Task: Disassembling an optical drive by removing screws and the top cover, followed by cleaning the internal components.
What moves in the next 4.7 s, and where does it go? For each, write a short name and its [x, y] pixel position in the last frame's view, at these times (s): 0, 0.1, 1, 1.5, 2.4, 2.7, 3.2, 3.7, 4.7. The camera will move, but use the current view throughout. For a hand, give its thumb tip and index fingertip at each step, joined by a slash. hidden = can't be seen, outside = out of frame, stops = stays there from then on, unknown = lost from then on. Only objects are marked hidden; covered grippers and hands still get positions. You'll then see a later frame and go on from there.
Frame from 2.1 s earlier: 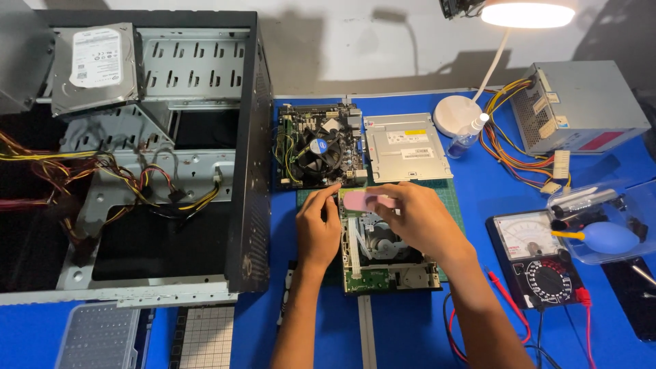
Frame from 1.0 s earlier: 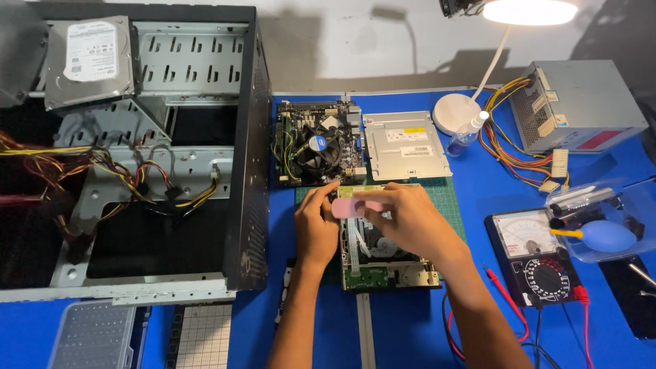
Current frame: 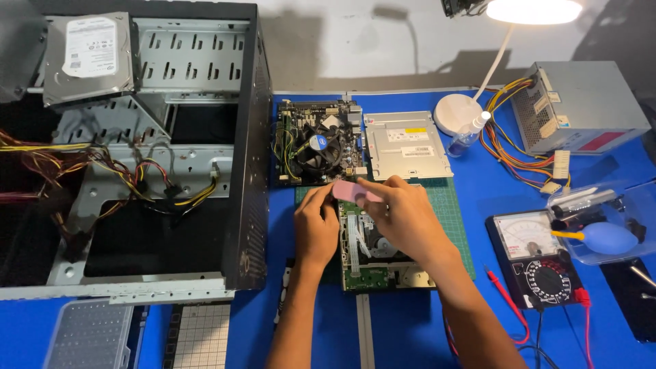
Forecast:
pink cleaning brush: [359, 194] [364, 188] [362, 195] [367, 199] [359, 197] [361, 200] [362, 198] [371, 192] [380, 208]
right hand: [372, 205]/[355, 181] [377, 200]/[362, 177] [373, 202]/[359, 182] [379, 208]/[361, 187] [372, 208]/[358, 187] [373, 209]/[357, 188] [374, 210]/[359, 188] [384, 203]/[367, 182] [393, 220]/[374, 205]

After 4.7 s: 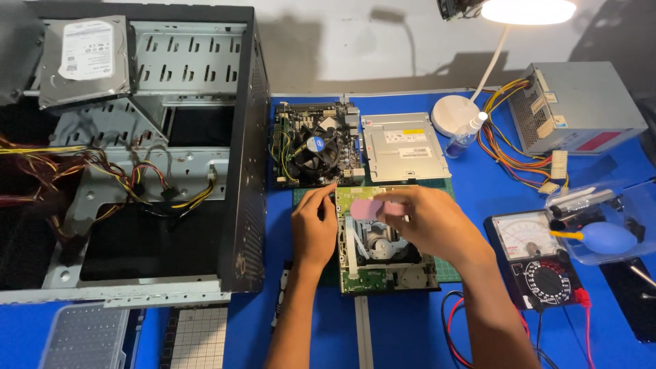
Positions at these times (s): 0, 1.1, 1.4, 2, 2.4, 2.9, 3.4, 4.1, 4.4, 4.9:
pink cleaning brush: [377, 209] [400, 193] [401, 193] [395, 195] [395, 195] [407, 190] [411, 189] [404, 190] [398, 190] [374, 195]
right hand: [390, 221]/[371, 206] [401, 200]/[393, 182] [400, 200]/[390, 183] [398, 205]/[383, 187] [398, 206]/[383, 188] [408, 192]/[404, 180] [411, 190]/[410, 179] [406, 193]/[400, 180] [397, 192]/[393, 181] [377, 201]/[367, 183]

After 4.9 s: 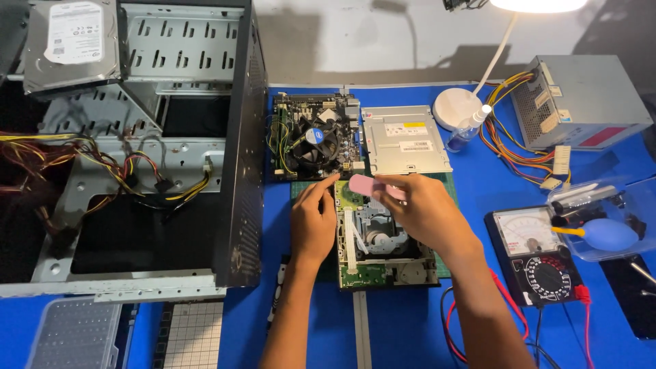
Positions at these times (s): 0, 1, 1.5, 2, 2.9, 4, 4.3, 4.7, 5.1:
pink cleaning brush: [375, 189] [366, 181] [360, 184] [360, 183] [356, 193] [366, 193] [371, 198] [361, 205] [358, 206]
right hand: [378, 194]/[368, 177] [373, 192]/[367, 174] [369, 194]/[362, 173] [371, 193]/[360, 172] [364, 201]/[354, 180] [367, 199]/[364, 185] [371, 203]/[366, 190] [363, 213]/[356, 198] [361, 212]/[355, 197]

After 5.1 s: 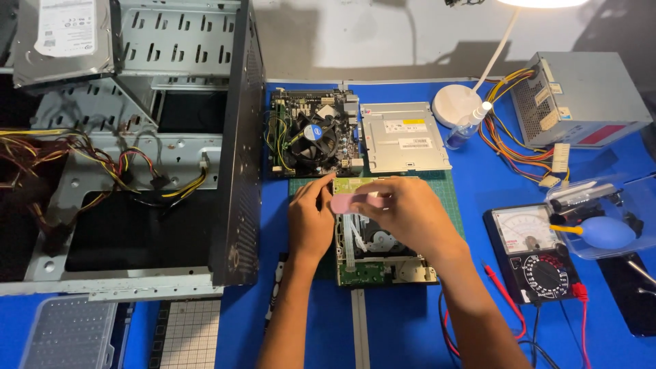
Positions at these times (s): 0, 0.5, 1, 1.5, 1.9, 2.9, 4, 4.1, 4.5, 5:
pink cleaning brush: [357, 203] [361, 193] [366, 192] [374, 193] [376, 200] [371, 200] [372, 193] [379, 186] [371, 193] [381, 185]
right hand: [360, 209]/[353, 193] [362, 199]/[357, 183] [366, 197]/[362, 182] [373, 200]/[368, 186] [378, 205]/[372, 192] [375, 206]/[367, 191] [373, 200]/[367, 187] [379, 190]/[375, 177] [374, 198]/[368, 184] [381, 187]/[377, 176]

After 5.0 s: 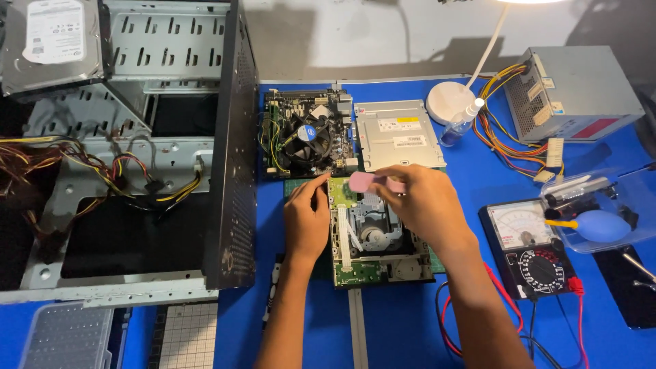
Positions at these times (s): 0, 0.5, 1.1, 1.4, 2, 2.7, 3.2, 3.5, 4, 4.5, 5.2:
pink cleaning brush: [376, 183] [387, 180] [398, 181] [400, 182] [397, 188] [411, 180] [420, 179] [421, 179] [404, 181] [404, 180] [386, 183]
right hand: [376, 186]/[372, 175] [384, 180]/[384, 170] [392, 181]/[393, 172] [396, 184]/[397, 173] [393, 190]/[395, 179] [406, 177]/[409, 173] [416, 178]/[421, 173] [417, 176]/[421, 172] [396, 178]/[400, 172] [397, 176]/[401, 171] [380, 179]/[382, 173]

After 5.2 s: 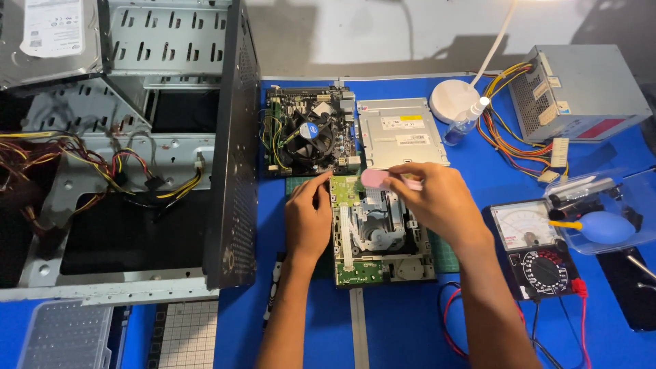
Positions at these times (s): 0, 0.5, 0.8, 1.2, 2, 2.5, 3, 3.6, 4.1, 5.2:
pink cleaning brush: [388, 181] [377, 181] [374, 180] [371, 179] [361, 179] [350, 179] [349, 184] [354, 184] [356, 187] [368, 195]
right hand: [383, 178]/[385, 172] [380, 182]/[377, 171] [380, 181]/[376, 166] [375, 185]/[372, 168] [376, 190]/[361, 171] [365, 193]/[355, 170] [368, 199]/[356, 173] [365, 195]/[356, 172] [364, 198]/[357, 180] [370, 200]/[367, 187]

